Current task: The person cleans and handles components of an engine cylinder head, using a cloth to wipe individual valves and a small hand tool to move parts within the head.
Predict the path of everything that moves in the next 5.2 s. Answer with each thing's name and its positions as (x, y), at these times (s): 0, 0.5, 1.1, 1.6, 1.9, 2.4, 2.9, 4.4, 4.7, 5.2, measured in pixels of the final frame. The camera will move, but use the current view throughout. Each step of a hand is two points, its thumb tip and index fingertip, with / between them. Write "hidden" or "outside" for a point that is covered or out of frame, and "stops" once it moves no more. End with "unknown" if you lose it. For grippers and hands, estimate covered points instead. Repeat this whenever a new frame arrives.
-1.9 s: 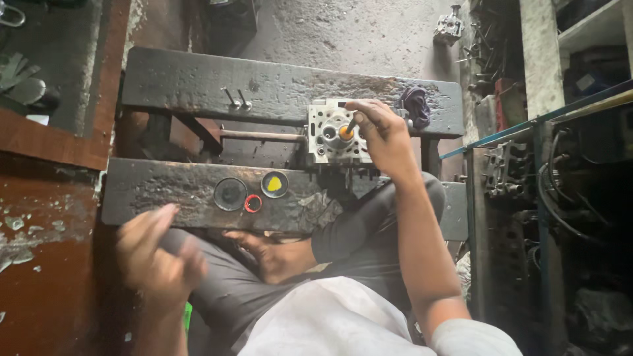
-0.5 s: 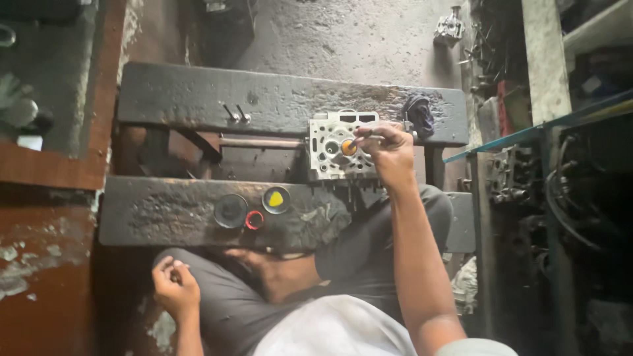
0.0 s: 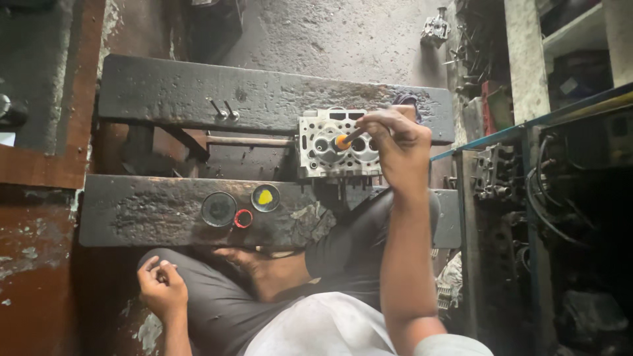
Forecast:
valve lapping stick with orange suction cup: (358, 132) (357, 133) (362, 140) (353, 132) (366, 141) (353, 136) (351, 126) (298, 185) (310, 195) (310, 195)
steel engine valve: (331, 154) hidden hidden (331, 152) (341, 153) hidden hidden (247, 227) (251, 228) (258, 225)
purple cloth: (407, 104) (407, 104) (407, 104) (407, 104) (407, 104) (407, 104) (407, 104) (407, 104) (407, 104) (414, 93)
left hand: (167, 259)/(158, 257) (169, 259)/(159, 256) (168, 256)/(161, 253) (168, 258)/(159, 255) (170, 258)/(161, 254) (165, 258)/(157, 254) (166, 258)/(158, 254) (249, 225)/(244, 218) (252, 226)/(246, 219) (260, 222)/(254, 215)
right hand: (360, 119)/(358, 114) (348, 143)/(356, 133) (353, 138)/(353, 135) (359, 133)/(358, 125) (363, 132)/(358, 131) (359, 130)/(359, 126) (347, 132)/(350, 132) (332, 197)/(334, 199) (345, 171)/(350, 170) (414, 108)/(422, 106)

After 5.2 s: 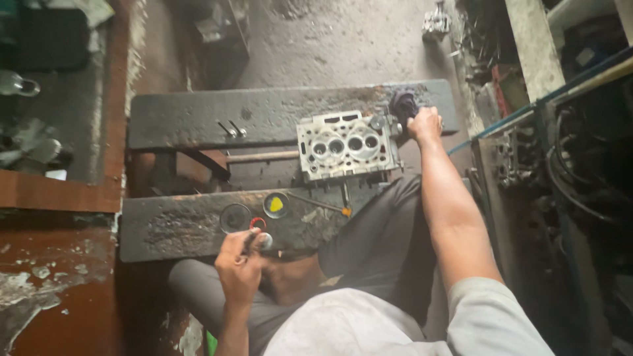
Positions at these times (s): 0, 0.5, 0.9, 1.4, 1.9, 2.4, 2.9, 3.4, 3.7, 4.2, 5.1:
steel engine valve: (260, 240) (273, 233) (265, 225) (278, 233) (302, 232) (303, 221) (308, 223) (305, 230) (306, 229) (310, 226) (305, 226)
purple cloth: (404, 105) (437, 152) (285, 249) (276, 293) (280, 291) (292, 277) (301, 281) (301, 288) (306, 286) (313, 286) (303, 285)
left hand: (261, 238)/(256, 231) (272, 226)/(267, 219) (267, 228)/(270, 221) (266, 222)/(269, 209) (279, 279)/(227, 265) (287, 271)/(245, 260) (288, 264)/(248, 258) (286, 263)/(249, 256) (286, 263)/(252, 257) (286, 261)/(257, 255) (286, 261)/(263, 256)
right hand: (411, 120)/(419, 117) (448, 156)/(459, 150) (315, 251)/(316, 247) (307, 271)/(300, 256) (327, 274)/(321, 256) (333, 261)/(325, 245) (340, 260)/(328, 244) (339, 262)/(324, 250) (340, 260)/(325, 249) (346, 260)/(332, 247) (338, 261)/(324, 247)

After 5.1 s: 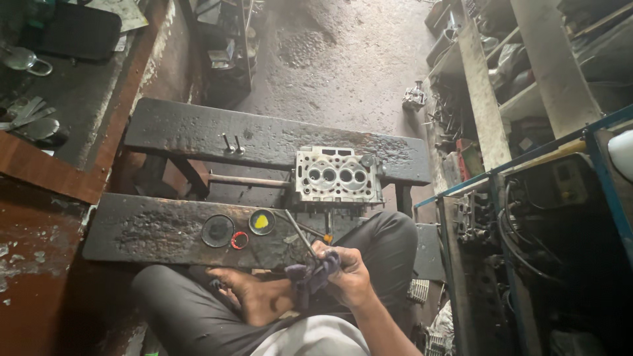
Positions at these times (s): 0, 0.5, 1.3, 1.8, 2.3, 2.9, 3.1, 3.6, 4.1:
steel engine valve: (302, 235) (304, 231) (310, 244) (309, 255) (296, 246) (323, 247) (331, 221) (280, 235) (272, 238)
purple cloth: (311, 276) (311, 275) (315, 276) (310, 281) (305, 280) (320, 271) (324, 274) (293, 270) (284, 256)
left hand: (267, 280)/(244, 273) (254, 260)/(237, 248) (286, 235)/(303, 228) (304, 249)/(292, 237) (286, 227)/(281, 224) (297, 252)/(303, 224) (295, 298)/(299, 289) (296, 258)/(301, 252) (287, 232)/(285, 236)
right hand: (331, 271)/(318, 257) (333, 273)/(325, 255) (331, 272)/(327, 246) (321, 267)/(321, 245) (321, 270)/(314, 250) (340, 270)/(335, 247) (350, 250)/(354, 238) (322, 265)/(306, 259) (307, 275)/(289, 265)

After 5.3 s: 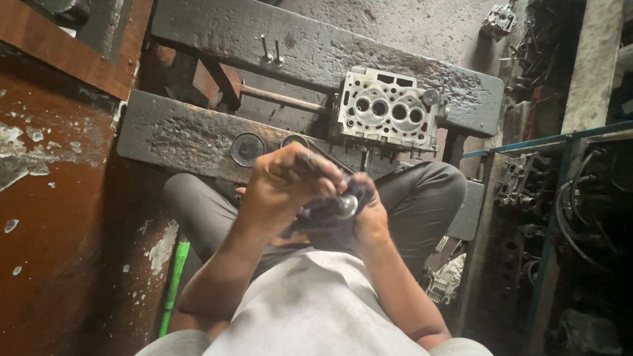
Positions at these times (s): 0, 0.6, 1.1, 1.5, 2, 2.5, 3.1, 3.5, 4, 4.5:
steel engine valve: (331, 188) (329, 179) (332, 185) (344, 196) (345, 206) (341, 199) (326, 187) (318, 192) (306, 180) (300, 176)
purple cloth: (334, 212) (335, 215) (330, 225) (333, 234) (335, 238) (335, 230) (326, 229) (327, 221) (341, 209) (400, 207)
left hand: (329, 181)/(327, 175) (328, 168)/(319, 159) (325, 176)/(336, 162) (341, 187)/(340, 177) (339, 189)/(349, 178) (342, 183)/(336, 179) (320, 179)/(330, 169) (331, 180)/(311, 168) (292, 157)/(298, 145) (312, 174)/(306, 166)
right hand: (351, 188)/(357, 171) (352, 203)/(344, 188) (349, 213)/(337, 187) (347, 211)/(347, 180) (347, 219)/(331, 197) (346, 209)/(349, 186) (345, 211)/(331, 177) (340, 211)/(341, 180) (360, 192)/(348, 173) (427, 196)/(423, 173)

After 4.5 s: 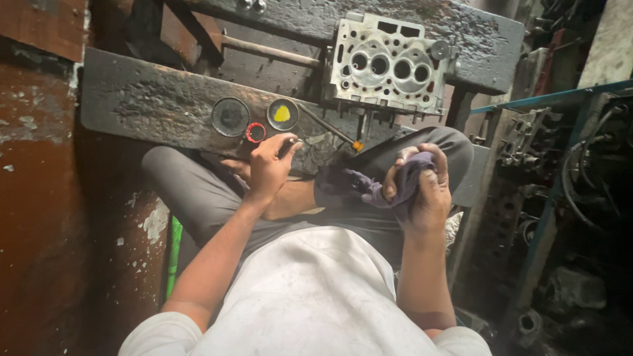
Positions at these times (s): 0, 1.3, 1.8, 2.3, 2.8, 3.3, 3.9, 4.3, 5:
steel engine valve: (290, 144) (299, 146) (311, 141) (304, 141) (298, 141) stops
purple cloth: (398, 184) (356, 181) (366, 179) (338, 166) (412, 86) (408, 74) (405, 60) (398, 63) (385, 67)
left hand: (301, 145)/(294, 136) (275, 140)/(275, 132) (308, 146)/(305, 129) (335, 127)/(330, 115) (270, 137)/(263, 126) (170, 170)/(172, 165) (173, 168)/(176, 164) stops
right hand: (428, 172)/(425, 146) (366, 169)/(360, 152) (379, 167)/(370, 153) (354, 175)/(344, 173) (399, 86)/(393, 73) (373, 75)/(380, 77) (383, 84)/(381, 86) (386, 83)/(389, 82) (372, 80)/(377, 78)

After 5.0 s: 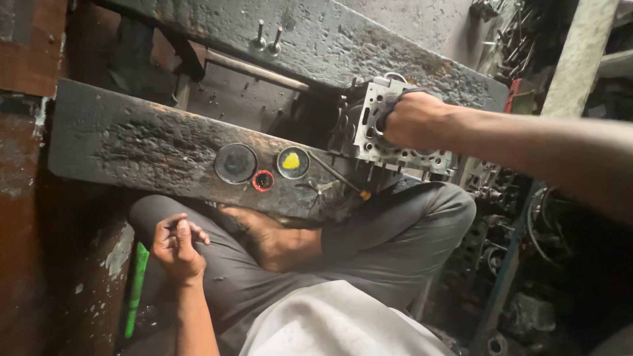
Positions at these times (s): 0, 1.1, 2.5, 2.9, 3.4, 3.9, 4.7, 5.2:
purple cloth: (396, 105) (460, 73) stops
dirty grey rag: (336, 201) (334, 197) (401, 115) (398, 118) (403, 120) (402, 118) (371, 197) (393, 207)
left hand: (180, 222)/(182, 216) (345, 215)/(342, 203) (159, 217)/(149, 208) (165, 218)/(156, 217) (169, 220)/(160, 220) (169, 225)/(160, 223) (307, 221)/(311, 227) (432, 198)/(430, 202)
right hand: (405, 140)/(409, 137) (467, 184)/(477, 164) (418, 131)/(408, 111) (404, 139)/(405, 141) (411, 140)/(409, 145) (404, 138)/(407, 136) (411, 202)/(414, 208) (442, 207)/(447, 215)

